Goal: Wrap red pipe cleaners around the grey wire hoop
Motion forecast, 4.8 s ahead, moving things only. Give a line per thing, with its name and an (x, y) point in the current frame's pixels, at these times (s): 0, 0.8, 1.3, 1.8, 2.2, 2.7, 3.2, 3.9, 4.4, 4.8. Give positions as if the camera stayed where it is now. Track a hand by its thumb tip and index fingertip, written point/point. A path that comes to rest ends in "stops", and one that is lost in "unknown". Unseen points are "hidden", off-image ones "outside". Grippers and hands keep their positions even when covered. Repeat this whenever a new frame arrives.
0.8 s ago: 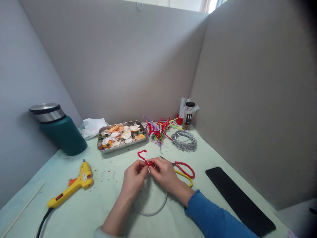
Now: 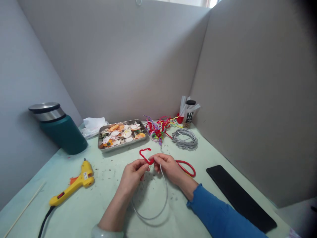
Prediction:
grey wire hoop: (150, 219) (149, 216) (150, 213) (150, 212) (151, 208) (151, 214) (152, 210) (151, 215) (154, 216) (154, 215)
red pipe cleaner: (144, 156) (151, 162) (153, 167) (153, 173) (152, 176) (153, 178) (156, 174) (155, 178) (158, 176) (155, 179)
right hand: (154, 157)/(149, 160) (152, 171)/(148, 172) (153, 173)/(149, 175) (152, 166)/(152, 174) (151, 168)/(149, 176) (150, 168)/(152, 171) (150, 166)/(153, 168) stops

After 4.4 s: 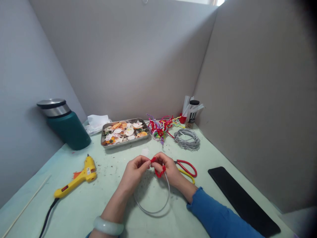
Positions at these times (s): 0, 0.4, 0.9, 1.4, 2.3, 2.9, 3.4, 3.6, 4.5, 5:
grey wire hoop: (154, 213) (154, 212) (153, 211) (150, 213) (139, 210) (142, 208) (145, 208) (143, 202) (149, 230) (148, 224)
red pipe cleaner: (159, 174) (156, 177) (158, 172) (151, 171) (151, 155) (151, 155) (149, 163) (150, 161) (159, 171) (153, 168)
left hand: (152, 161)/(151, 164) (152, 162)/(151, 163) (152, 162)/(151, 164) (148, 159)/(148, 160) (140, 155)/(140, 157) (140, 154)/(140, 156) (140, 155)/(140, 157) (138, 154)/(137, 156) (158, 174)/(156, 178) (150, 165)/(150, 163)
right hand: (153, 164)/(153, 163) (151, 164)/(153, 166) (151, 165)/(152, 166) (150, 168)/(152, 171) (159, 156)/(159, 162) (160, 154)/(159, 154) (159, 155)/(157, 155) (158, 155)/(153, 160) (155, 162)/(152, 157) (154, 162)/(151, 156)

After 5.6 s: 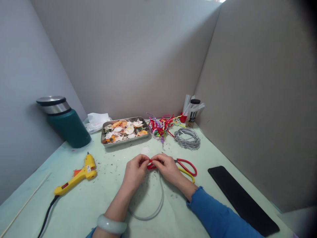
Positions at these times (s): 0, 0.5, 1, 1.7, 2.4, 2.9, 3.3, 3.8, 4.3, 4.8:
grey wire hoop: (147, 219) (146, 222) (145, 222) (146, 222) (145, 220) (146, 223) (146, 225) (146, 224) (146, 224) (145, 226)
red pipe cleaner: (151, 166) (151, 168) (152, 169) (152, 168) (152, 170) (153, 169) (153, 171) stops

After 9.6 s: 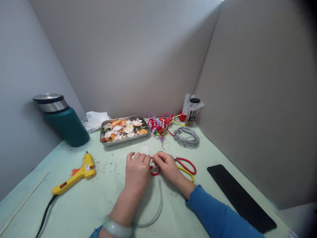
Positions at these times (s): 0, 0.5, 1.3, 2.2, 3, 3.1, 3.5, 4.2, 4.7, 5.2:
grey wire hoop: (146, 225) (145, 226) (146, 214) (153, 206) (130, 189) (131, 189) (134, 194) (159, 212) (156, 207) (155, 206)
red pipe cleaner: (155, 174) (155, 174) (158, 164) (154, 151) (155, 153) (156, 154) (159, 154) (161, 156) (163, 159) (161, 163)
left hand: (148, 161)/(151, 162) (149, 160)/(152, 164) (149, 163)/(150, 165) (148, 157)/(148, 156) (151, 161)/(149, 159) (152, 161)/(150, 159) (154, 162)/(152, 161) (154, 158)/(153, 161) (152, 158)/(152, 157) (152, 159)/(153, 160)
right hand: (154, 156)/(157, 164) (155, 156)/(155, 161) (161, 149)/(160, 153) (150, 164)/(154, 169) (156, 157)/(154, 154) (156, 158)/(153, 155) (157, 159)/(155, 159) (157, 156)/(154, 155) (152, 163)/(153, 169) (154, 159)/(154, 160)

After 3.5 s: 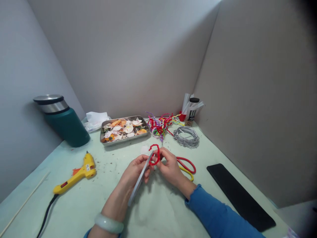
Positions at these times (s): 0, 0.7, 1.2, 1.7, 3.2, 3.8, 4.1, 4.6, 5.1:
grey wire hoop: (134, 193) (158, 210) (155, 205) (155, 205) (154, 220) (154, 208) (155, 210) (157, 208) (159, 211)
red pipe cleaner: (158, 153) (160, 156) (162, 159) (161, 162) (157, 160) (150, 146) stops
left hand: (153, 161)/(152, 160) (153, 158)/(152, 160) (151, 157)/(152, 156) (151, 158)/(152, 159) (158, 168)/(158, 169) (153, 160)/(151, 163) stops
right hand: (156, 158)/(155, 158) (156, 155)/(154, 154) (151, 162)/(152, 168) (154, 158)/(153, 159) (160, 154)/(158, 154) (165, 144)/(160, 146) (153, 160)/(152, 158) (153, 161)/(152, 157) (153, 161)/(153, 160)

